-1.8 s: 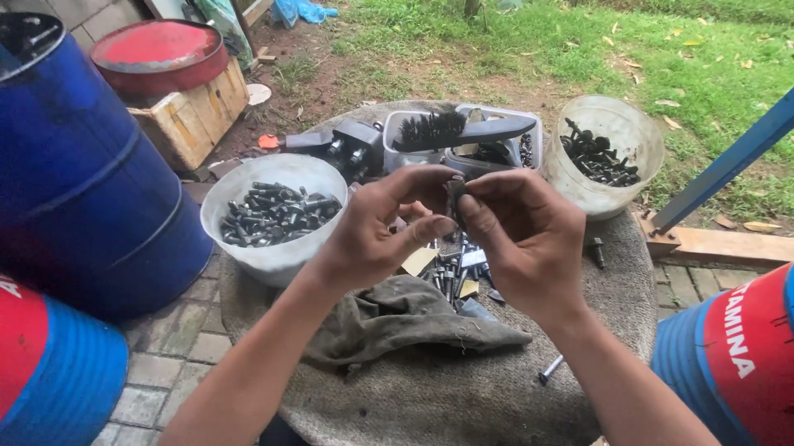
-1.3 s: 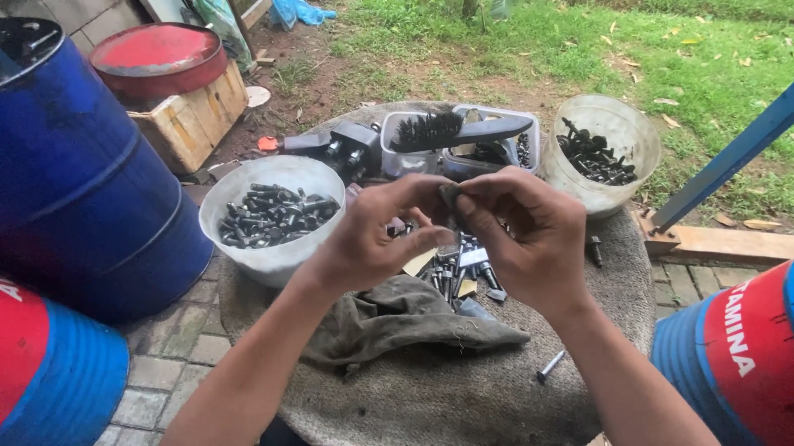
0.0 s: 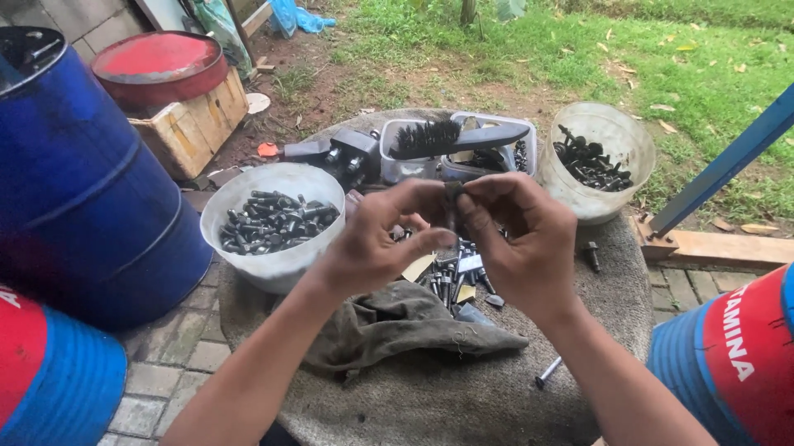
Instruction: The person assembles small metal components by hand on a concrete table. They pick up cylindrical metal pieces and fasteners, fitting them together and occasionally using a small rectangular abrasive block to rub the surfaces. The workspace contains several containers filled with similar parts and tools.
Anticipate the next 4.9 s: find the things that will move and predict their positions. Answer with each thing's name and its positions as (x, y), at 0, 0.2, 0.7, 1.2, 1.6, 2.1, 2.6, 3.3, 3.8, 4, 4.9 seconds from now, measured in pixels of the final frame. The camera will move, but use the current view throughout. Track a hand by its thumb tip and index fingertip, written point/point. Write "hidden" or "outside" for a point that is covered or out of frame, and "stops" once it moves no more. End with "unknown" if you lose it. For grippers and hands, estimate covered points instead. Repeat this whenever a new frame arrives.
small metal bolt: (452, 216) (453, 220) (454, 217) (445, 209) (438, 205) (442, 210) (440, 207) (443, 217) (437, 212) (438, 214) (444, 217)
left hand: (455, 239)/(465, 202) (457, 240)/(470, 206) (457, 239)/(469, 201) (449, 228)/(460, 192) (451, 226)/(452, 183) (453, 232)/(457, 191) (445, 232)/(452, 191) (455, 238)/(459, 195) (448, 239)/(452, 193) (447, 241)/(454, 198) (451, 245)/(458, 204)

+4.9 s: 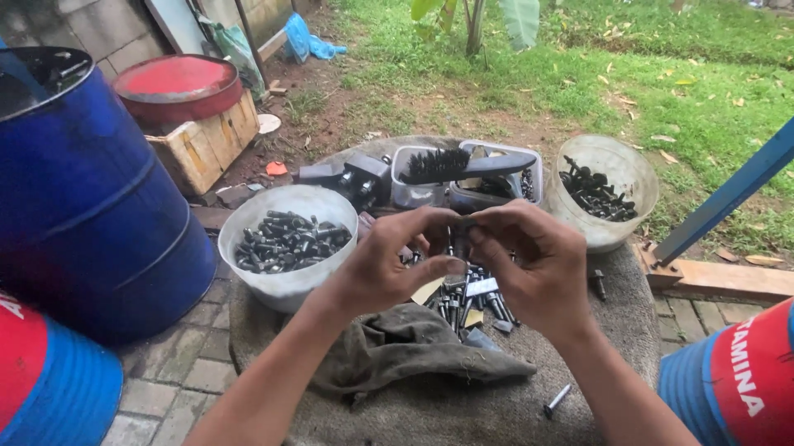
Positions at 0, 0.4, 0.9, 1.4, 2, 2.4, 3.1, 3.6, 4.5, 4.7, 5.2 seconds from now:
small dark abrasive piece: (463, 227) (467, 224) (470, 242) (459, 250) (468, 260) (476, 224) (471, 224) (470, 226) (463, 229) (465, 227) (465, 233)
left hand: (461, 270)/(468, 230) (464, 269)/(470, 229) (461, 264)/(462, 219) (460, 266)/(459, 225) (457, 270)/(457, 225) (456, 259)/(466, 217) (467, 272)/(474, 235) (470, 273)/(476, 238) (460, 263)/(467, 223) (463, 267)/(473, 231) (465, 281)/(466, 249)
right hand: (477, 237)/(472, 223) (476, 235)/(474, 221) (476, 243)/(465, 233) (459, 249)/(452, 263) (469, 249)/(455, 257) (485, 240)/(484, 213) (483, 239)/(477, 218) (482, 234)/(475, 218) (478, 243)/(473, 226) (481, 241)/(474, 224) (480, 246)/(476, 234)

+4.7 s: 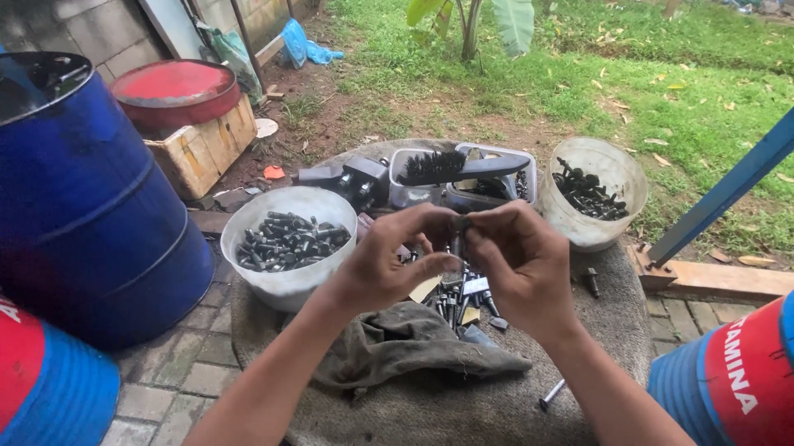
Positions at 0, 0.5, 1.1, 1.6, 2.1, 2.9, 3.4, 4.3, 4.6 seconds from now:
small metal bolt: (455, 243) (458, 249) (451, 264) (450, 259) (448, 248) (449, 249) (439, 238) (444, 252) (445, 255)
small dark abrasive piece: (462, 225) (461, 232) (448, 253) (444, 251) (458, 248) (461, 229) (458, 227) (454, 241) (450, 244)
left hand: (460, 263)/(469, 229) (462, 278)/(463, 247) (456, 284)/(459, 254) (456, 278)/(459, 243) (453, 268)/(451, 228) (454, 275)/(454, 231) (444, 263)/(443, 218) (450, 281)/(446, 241) (451, 280)/(448, 244)
right hand: (477, 240)/(470, 223) (476, 244)/(472, 232) (466, 264)/(454, 254) (461, 258)/(448, 250) (458, 256)/(446, 263) (478, 241)/(459, 234) (466, 244)/(457, 221) (465, 253)/(459, 235) (467, 253)/(459, 236)

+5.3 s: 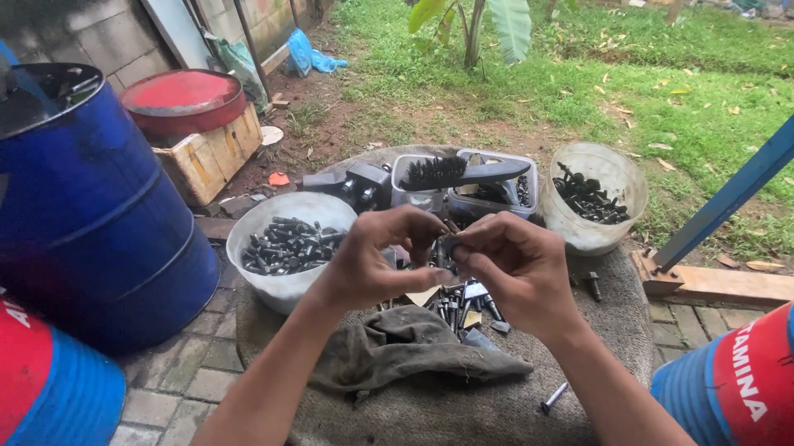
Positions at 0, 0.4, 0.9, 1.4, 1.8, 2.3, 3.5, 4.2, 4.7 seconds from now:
small metal bolt: (440, 253) (446, 252) (449, 250) (449, 250) (452, 251) (448, 253) (440, 266) stops
small dark abrasive piece: (452, 245) (452, 234) (454, 234) (451, 234) (457, 228) (451, 237) (439, 258) stops
left hand: (443, 278)/(445, 242) (450, 278)/(455, 245) (453, 271)/(461, 232) (451, 270)/(459, 229) (459, 277)/(466, 236) (456, 276)/(461, 233) (445, 288)/(449, 249) (440, 288)/(444, 254) (436, 285)/(443, 248)
right hand: (464, 256)/(457, 238) (463, 251)/(460, 237) (462, 247)/(461, 235) (461, 249)/(458, 237) (470, 242)/(470, 232) (461, 247)/(461, 238) (453, 270)/(446, 258) (452, 268)/(448, 256) (453, 270)/(455, 260)

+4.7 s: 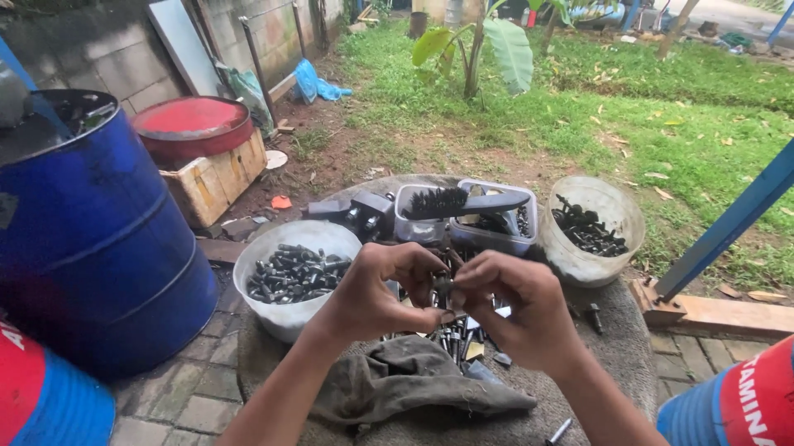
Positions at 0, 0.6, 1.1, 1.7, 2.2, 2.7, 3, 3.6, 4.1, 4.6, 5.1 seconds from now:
small metal bolt: (442, 296) (444, 295) (446, 300) (443, 306) (445, 305) (446, 300) (450, 288) (458, 265) (461, 262) (457, 264) (456, 269)
small dark abrasive piece: (443, 285) (445, 284) (448, 283) (442, 292) (445, 289) (445, 287) (451, 274) (468, 254) (474, 245) (468, 251) (464, 255)
left hand: (441, 316)/(447, 279) (450, 318)/(451, 279) (445, 320)/(450, 293) (443, 325)/(443, 299) (446, 327)/(448, 296) (446, 320)/(450, 287) (452, 309)/(456, 270) (468, 289)/(477, 252) (458, 274)/(475, 243) (456, 268)/(476, 245) (476, 289)/(483, 261)
right hand: (457, 301)/(460, 292) (459, 300)/(459, 288) (460, 297)/(460, 288) (451, 311)/(451, 305) (454, 304)/(454, 294) (458, 294)/(451, 281) (467, 287)/(461, 271) (469, 268)/(470, 257) (479, 259)/(481, 250) (469, 267)/(471, 256) (473, 267)/(473, 255)

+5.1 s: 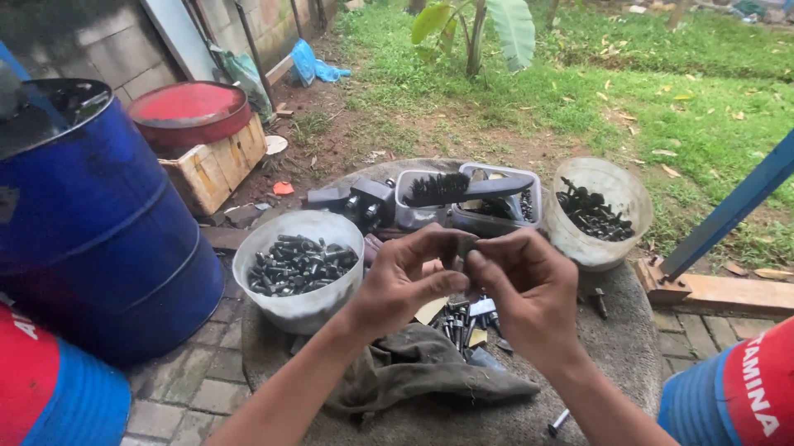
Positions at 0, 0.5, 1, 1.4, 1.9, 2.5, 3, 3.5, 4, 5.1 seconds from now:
small metal bolt: (458, 264) (467, 247) (456, 228) (470, 216) (463, 233) (464, 251) (462, 267) (463, 270) (464, 268) (482, 236)
small dark abrasive piece: (466, 248) (472, 232) (456, 218) (472, 202) (463, 223) (468, 248) (461, 253) (465, 253) (466, 255) (492, 221)
left hand: (479, 285)/(486, 255) (470, 268)/(474, 225) (468, 241)/(466, 209) (472, 234)/(470, 202) (473, 252)/(474, 216) (468, 269)/(475, 231) (466, 283)/(474, 248) (467, 287)/(473, 251) (470, 290)/(475, 247) (485, 259)/(494, 224)
right hand: (475, 260)/(475, 247) (480, 245)/(483, 237) (471, 229)/(467, 219) (480, 208)/(480, 200) (469, 230)/(470, 223) (473, 258)/(472, 247) (473, 267)/(478, 259) (480, 266)/(484, 259) (479, 265)/(485, 256) (499, 240)/(507, 234)

